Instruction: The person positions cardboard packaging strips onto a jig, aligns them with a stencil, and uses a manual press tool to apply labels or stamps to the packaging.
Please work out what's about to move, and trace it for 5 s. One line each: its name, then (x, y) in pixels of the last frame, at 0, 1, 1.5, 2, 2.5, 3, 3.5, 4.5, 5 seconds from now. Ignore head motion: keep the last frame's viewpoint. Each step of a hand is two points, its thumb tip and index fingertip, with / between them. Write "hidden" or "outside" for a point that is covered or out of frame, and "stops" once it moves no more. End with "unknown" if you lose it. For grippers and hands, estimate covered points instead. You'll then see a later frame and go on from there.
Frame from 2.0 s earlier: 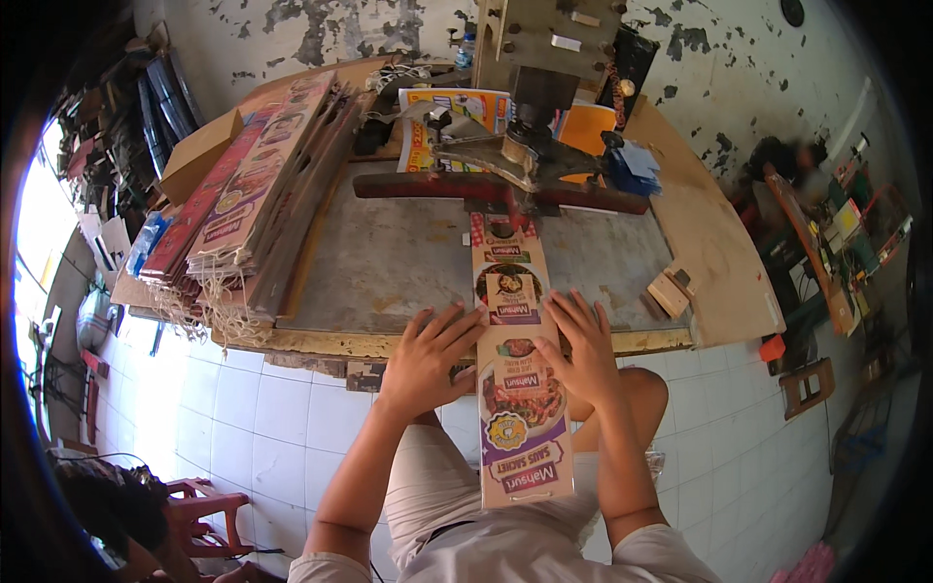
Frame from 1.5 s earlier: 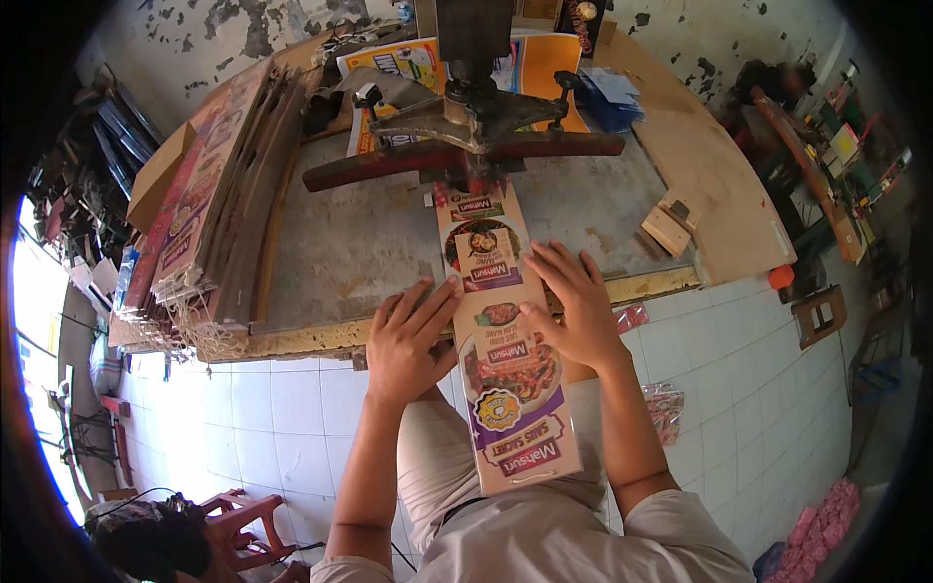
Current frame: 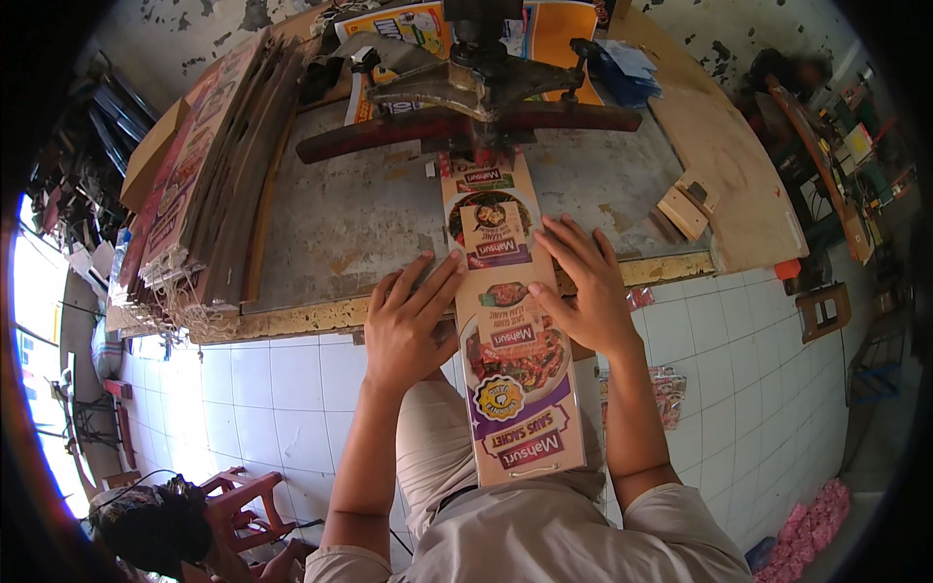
small wooden block jig with dark patch: (685, 206) (685, 206) (685, 206) (685, 206) (687, 206) (667, 206) (508, 254) (507, 243) (507, 243)
left hand: (437, 321)/(461, 271) (437, 321)/(460, 270) (440, 322)/(460, 269) (442, 316)/(458, 268) (452, 316)/(457, 282) (456, 313)/(457, 278) (450, 307)/(447, 270) (444, 311)/(438, 287) (440, 327)/(430, 298)

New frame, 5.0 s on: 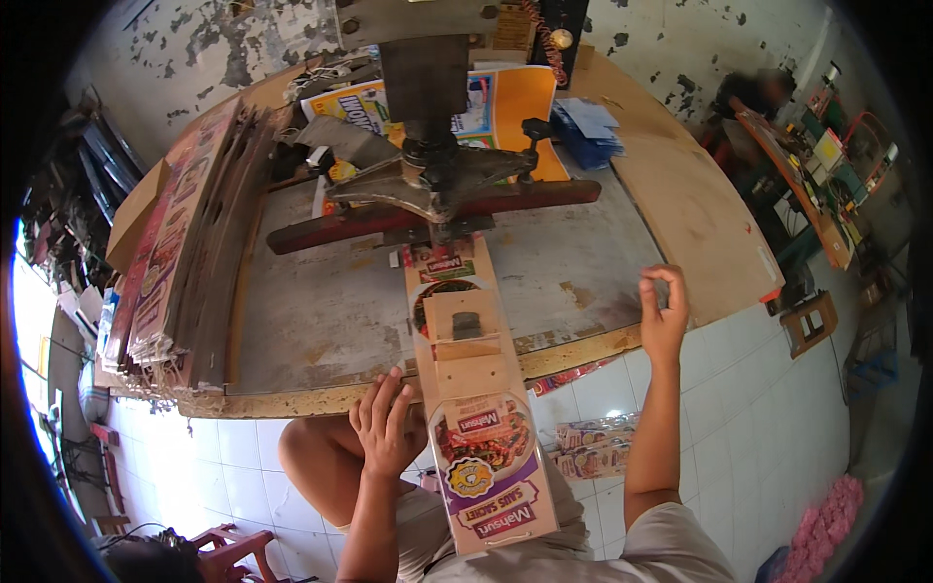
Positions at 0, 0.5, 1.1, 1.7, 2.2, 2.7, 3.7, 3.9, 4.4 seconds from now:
left hand: (414, 409)/(401, 385) (522, 513)/(501, 462) (441, 409)/(437, 406) (423, 304)/(395, 265) (416, 330)/(408, 283) (416, 332)/(423, 312) (415, 333)/(420, 311) (407, 321)/(407, 295) (440, 331)/(435, 284)
right hand: (641, 280)/(647, 277) (518, 493)/(542, 460) (554, 361)/(553, 290) (519, 292)/(530, 258) (522, 304)/(522, 285) (526, 306)/(518, 292) (520, 313)/(509, 306) (523, 306)/(516, 296) (502, 315)/(492, 287)

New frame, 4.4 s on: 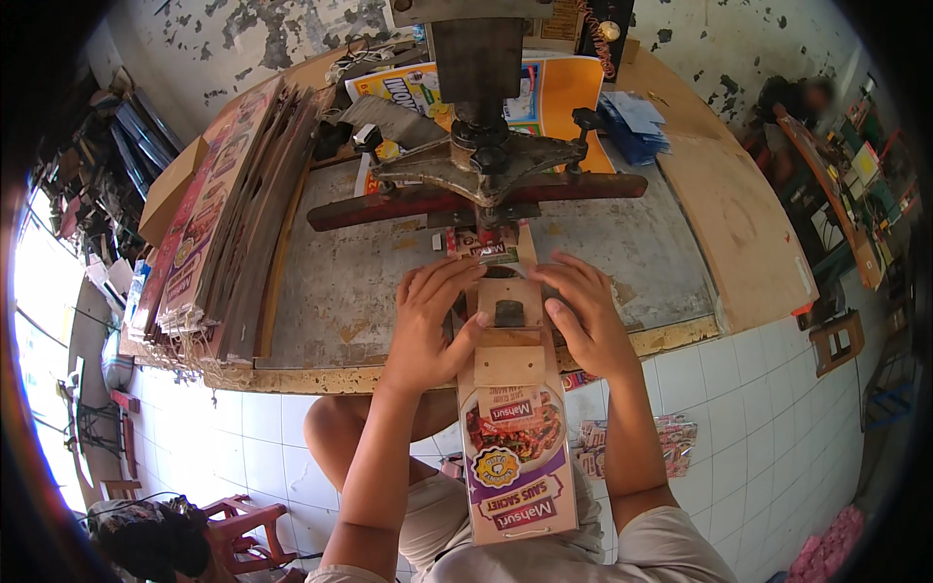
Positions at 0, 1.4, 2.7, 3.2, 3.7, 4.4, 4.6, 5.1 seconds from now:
left hand: (482, 317)/(480, 269) (455, 295)/(456, 261) (475, 318)/(482, 300) (456, 297)/(468, 286) (455, 294)/(465, 289) (454, 295)/(464, 289) (454, 296)/(463, 293) (405, 404)/(427, 429)
right hand: (545, 306)/(536, 276) (575, 282)/(571, 265) (542, 313)/(541, 297) (558, 299)/(557, 293) (560, 296)/(557, 289) (562, 294)/(565, 291) (563, 293)/(565, 289) (572, 308)/(572, 302)

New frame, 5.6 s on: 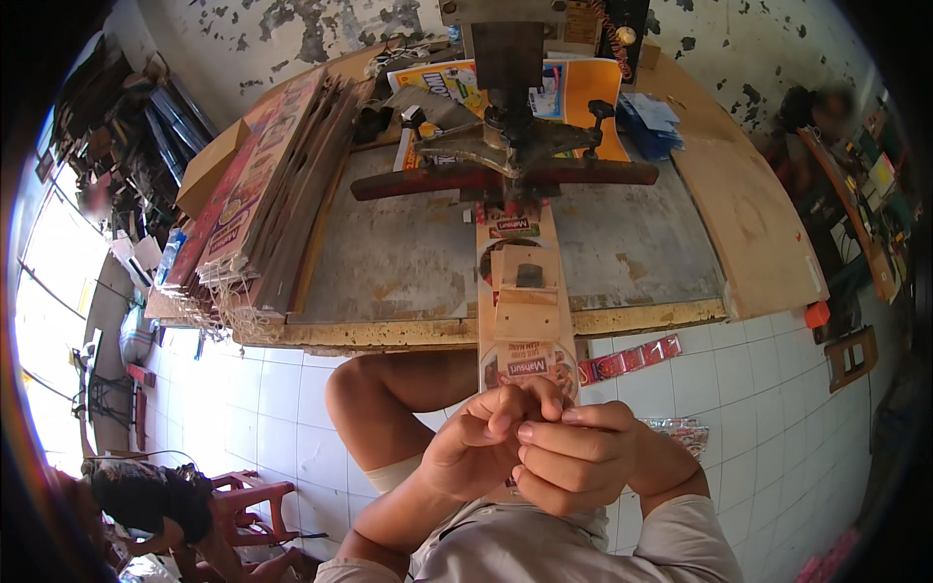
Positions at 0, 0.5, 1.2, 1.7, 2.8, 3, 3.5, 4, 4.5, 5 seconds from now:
small wooden block jig with dark patch: (528, 291) (528, 291) (528, 291) (528, 291) (528, 291) (528, 291) (525, 292) (632, 237) stops
left hand: (489, 425)/(486, 438) (501, 436)/(501, 453) (503, 435)/(506, 448) (504, 429)/(509, 442) (486, 402)/(506, 408) (429, 346)/(448, 336) (421, 303)/(421, 291) (429, 304)/(428, 292) stops
right hand: (533, 450)/(523, 478) (530, 465)/(520, 487) (527, 458)/(520, 474) (531, 453)/(519, 469) (537, 428)/(526, 443) (533, 367)/(532, 349) (528, 345)/(528, 313) (621, 276)/(630, 257) (626, 269)/(637, 252) (623, 267)/(635, 251)

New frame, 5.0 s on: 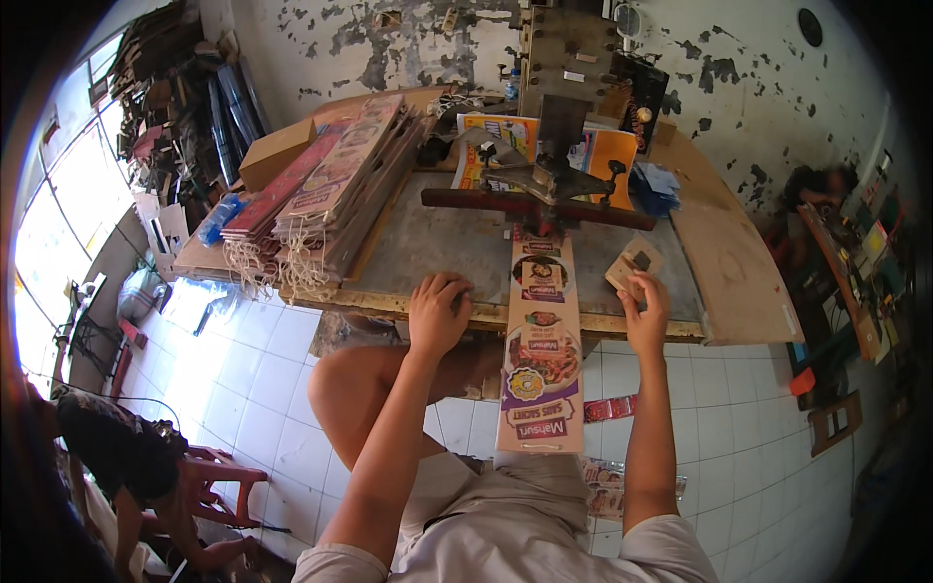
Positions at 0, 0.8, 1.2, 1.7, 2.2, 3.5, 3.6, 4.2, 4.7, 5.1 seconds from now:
small wooden block jig with dark patch: (634, 267) (633, 266) (623, 271) (616, 271) (551, 278) (542, 250) (543, 250) (543, 247) (542, 257) (543, 257)
left hand: (464, 297)/(468, 288) (476, 302)/(476, 290) (513, 329)/(514, 303) (517, 330)/(516, 301) (515, 329)/(515, 302) (514, 334)/(516, 303) (514, 334)/(515, 304) (514, 337)/(515, 306) (505, 313)/(507, 294) (502, 269)/(506, 260)
right hand: (622, 290)/(632, 279) (617, 298)/(629, 286) (615, 311)/(627, 297) (612, 314)/(625, 299) (560, 329)/(564, 306) (546, 279)/(548, 261) (547, 279)/(549, 261) (555, 269)/(558, 255) (570, 277)/(570, 258) (570, 278)/(567, 258)

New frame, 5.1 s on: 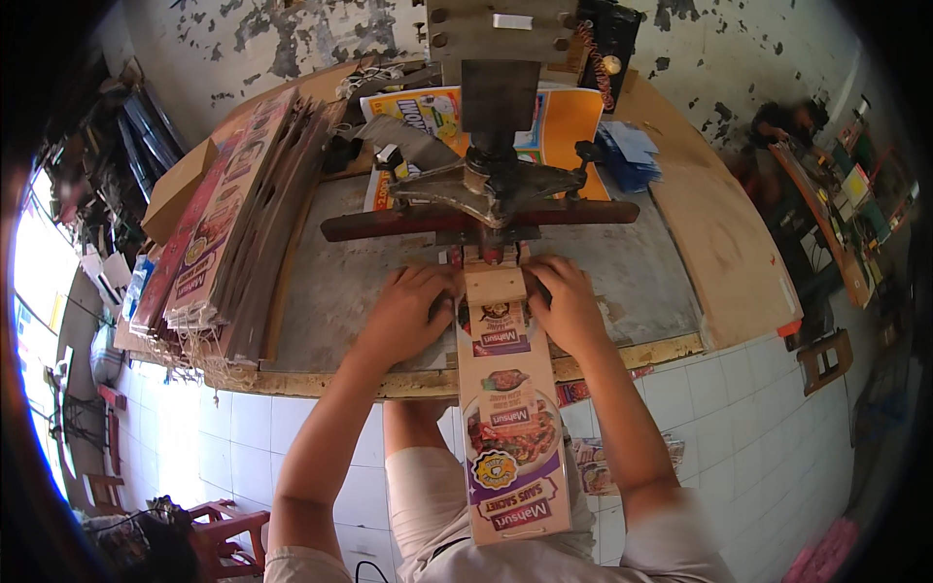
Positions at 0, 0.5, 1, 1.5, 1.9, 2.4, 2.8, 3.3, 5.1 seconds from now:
small wooden block jig with dark patch: (494, 284) (494, 284) (494, 284) (497, 282) (494, 283) (495, 282) (495, 303) (677, 304) (704, 297)
left hand: (445, 306)/(448, 292) (449, 307)/(450, 290) (450, 307)/(450, 289) (452, 306)/(450, 279) (454, 305)/(451, 276) (453, 305)/(450, 277) (435, 318)/(433, 294) (414, 391)/(403, 362) (410, 397)/(397, 365)
right hand: (534, 295)/(528, 270) (538, 293)/(532, 268) (540, 292)/(532, 266) (534, 283)/(534, 267) (515, 301)/(517, 275) (515, 302)/(517, 274) (517, 324)/(518, 296) (672, 338)/(688, 325) (631, 373)/(638, 339)

